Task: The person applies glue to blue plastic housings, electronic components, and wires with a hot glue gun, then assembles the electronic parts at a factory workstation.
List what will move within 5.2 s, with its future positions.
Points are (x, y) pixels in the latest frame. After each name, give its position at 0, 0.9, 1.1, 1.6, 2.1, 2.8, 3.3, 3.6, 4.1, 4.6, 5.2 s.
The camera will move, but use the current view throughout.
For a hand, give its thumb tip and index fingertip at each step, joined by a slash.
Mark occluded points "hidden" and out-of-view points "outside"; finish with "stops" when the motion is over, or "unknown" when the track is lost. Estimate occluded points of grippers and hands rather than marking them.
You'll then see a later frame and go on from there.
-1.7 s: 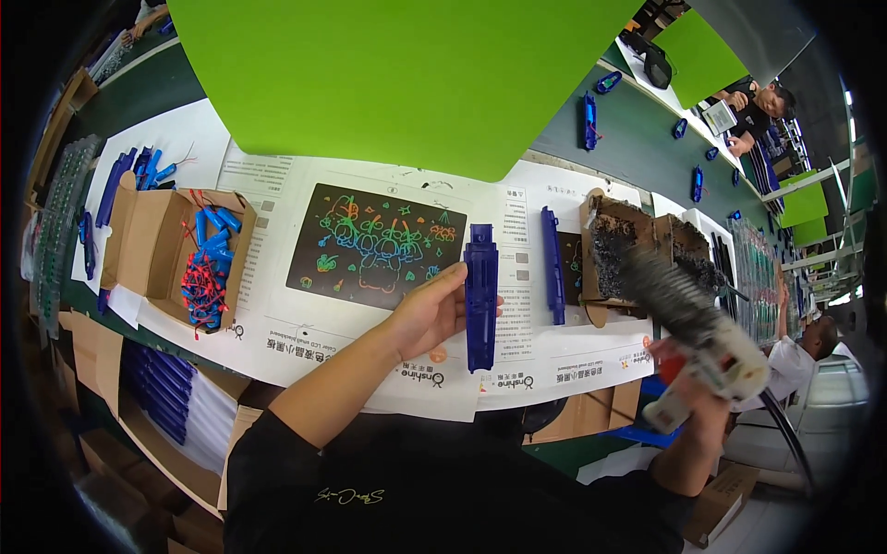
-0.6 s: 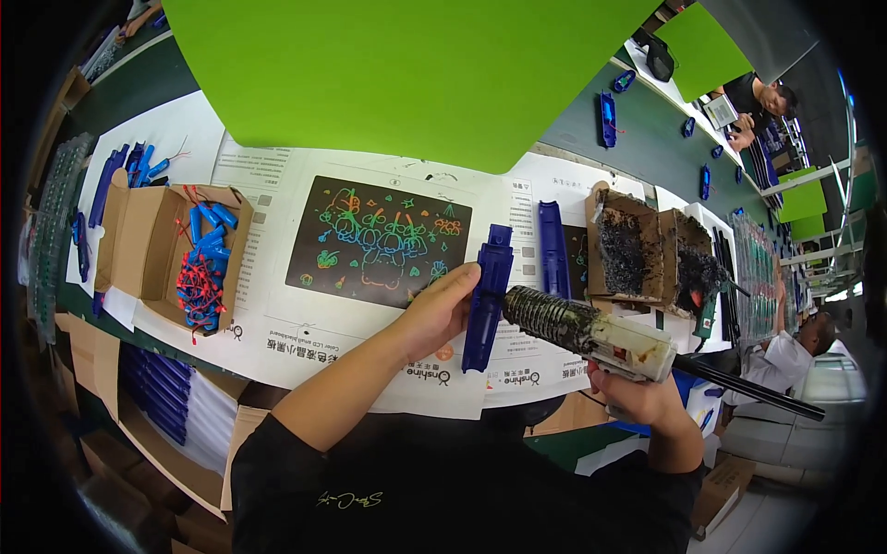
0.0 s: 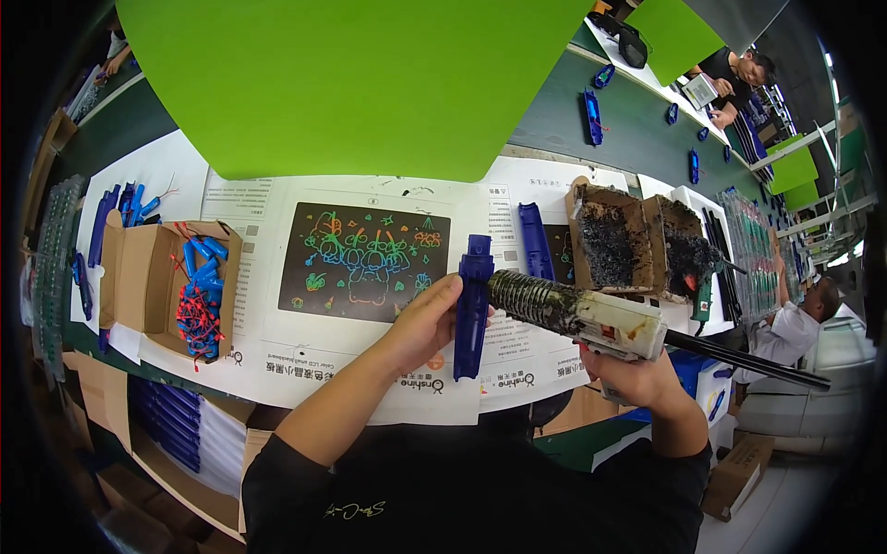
white hot glue gun: (596, 317) (726, 275) (670, 283) (655, 266) stops
dark blue plastic housing: (473, 306) (368, 287) (429, 315) (446, 316) (457, 365) (513, 349) (484, 369) (487, 335) (501, 332) (470, 350) (485, 364)
light blue battery with wires: hidden hidden hidden hidden hidden (205, 241) (438, 351) (450, 321) (421, 324) (476, 339) (486, 360)
left hand: (454, 277)/(480, 280) (338, 270)/(386, 244) (390, 286)/(431, 282) (418, 287)/(449, 294) (438, 326)/(473, 324) (211, 253)/(194, 260) (418, 334)/(422, 327) (448, 333)/(443, 295) (418, 324)/(409, 294) (469, 342)/(467, 309) (479, 370)/(493, 343)
right hand: (588, 362)/(584, 340) (703, 305)/(683, 290) (671, 297)/(650, 290) (659, 267)/(641, 273) (651, 319)/(619, 318) (575, 294)/(516, 297) (455, 368)/(450, 341) (451, 357)/(470, 326) (476, 343)/(484, 322) (496, 282)/(446, 297) (510, 296)/(451, 317)

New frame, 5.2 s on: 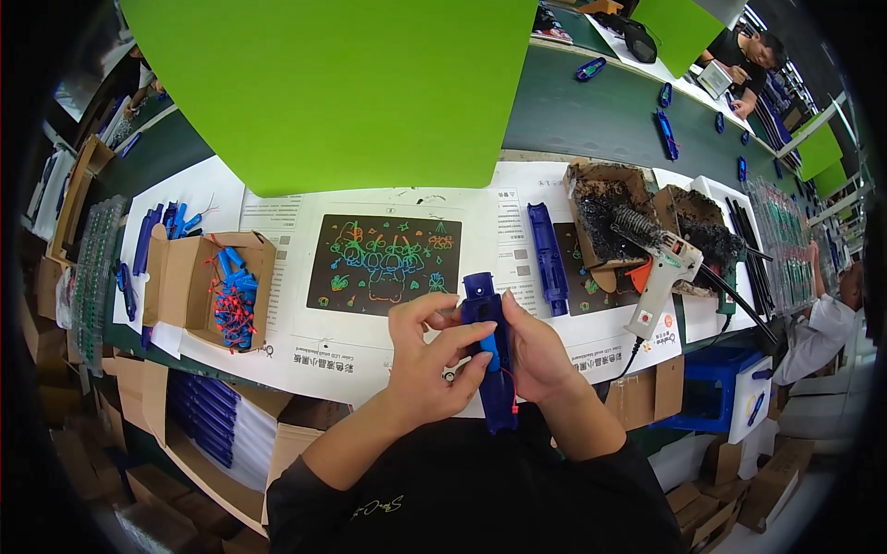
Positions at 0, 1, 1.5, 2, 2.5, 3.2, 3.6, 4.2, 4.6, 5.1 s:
white hot glue gun: (669, 253) (669, 253) (669, 253) (673, 247) (740, 246) (614, 335) (620, 327) (621, 303) (624, 290) (728, 275)
dark blue plastic housing: (489, 352) (562, 103) (550, 104) stops
dark blue plastic housing: (549, 259) (549, 259) (549, 259) (504, 274) (486, 284) (499, 289) (504, 290) (504, 293) (504, 293) (364, 271)
light blue battery with wires: (489, 348) (565, 95) (550, 97) stops
left hand: (483, 357)/(491, 329) (455, 288)/(446, 258) (513, 284)/(533, 260) (525, 290)/(516, 267) (462, 257)/(500, 263) (481, 262)/(507, 268) (486, 266)/(510, 271) (487, 270)/(510, 271) (491, 274)/(504, 268) (328, 255)/(374, 230)
right hand: (512, 286)/(456, 306) (572, 67)/(560, 77) (677, 236)/(675, 257) (667, 279)/(675, 262) (732, 293)/(720, 257) (615, 380)/(601, 364) (614, 371)/(605, 358) (617, 351)/(609, 339) (619, 341)/(602, 320) (719, 306)/(698, 285)

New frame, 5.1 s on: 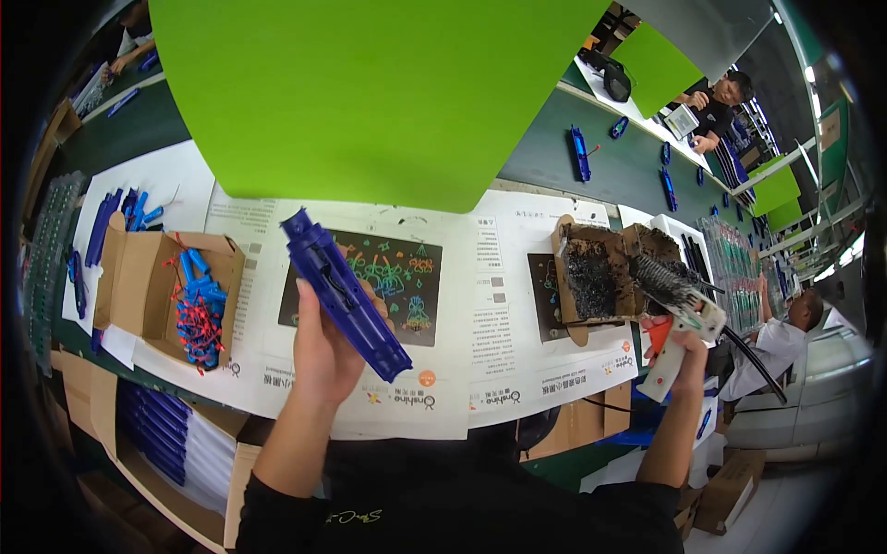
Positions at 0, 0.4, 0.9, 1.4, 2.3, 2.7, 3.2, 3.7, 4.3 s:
white hot glue gun: (685, 305) (631, 289) stops
dark blue plastic housing: (345, 295) (409, 324) (511, 387) (495, 381) (441, 365) (473, 350) (442, 370) (457, 372) (454, 378)
light blue battery with wires: hidden hidden (184, 277) (182, 258) (412, 333) (400, 351) (442, 352) (460, 366) (460, 364)
left hand: (309, 277)/(356, 252) (385, 305)/(412, 304) (496, 368)/(502, 357) (188, 265)/(175, 268) (417, 348)/(406, 311) (405, 352)/(395, 316) (436, 356)/(421, 327) (452, 384)/(457, 354) (449, 379)/(451, 346)
right hand: (677, 332)/(656, 314) (625, 302)/(609, 305) (549, 331)/(508, 321) (526, 329)/(492, 327) (418, 371)/(433, 351) (444, 373)/(454, 352) (469, 305)/(422, 310) (477, 313)/(432, 314) (472, 321)/(439, 321)

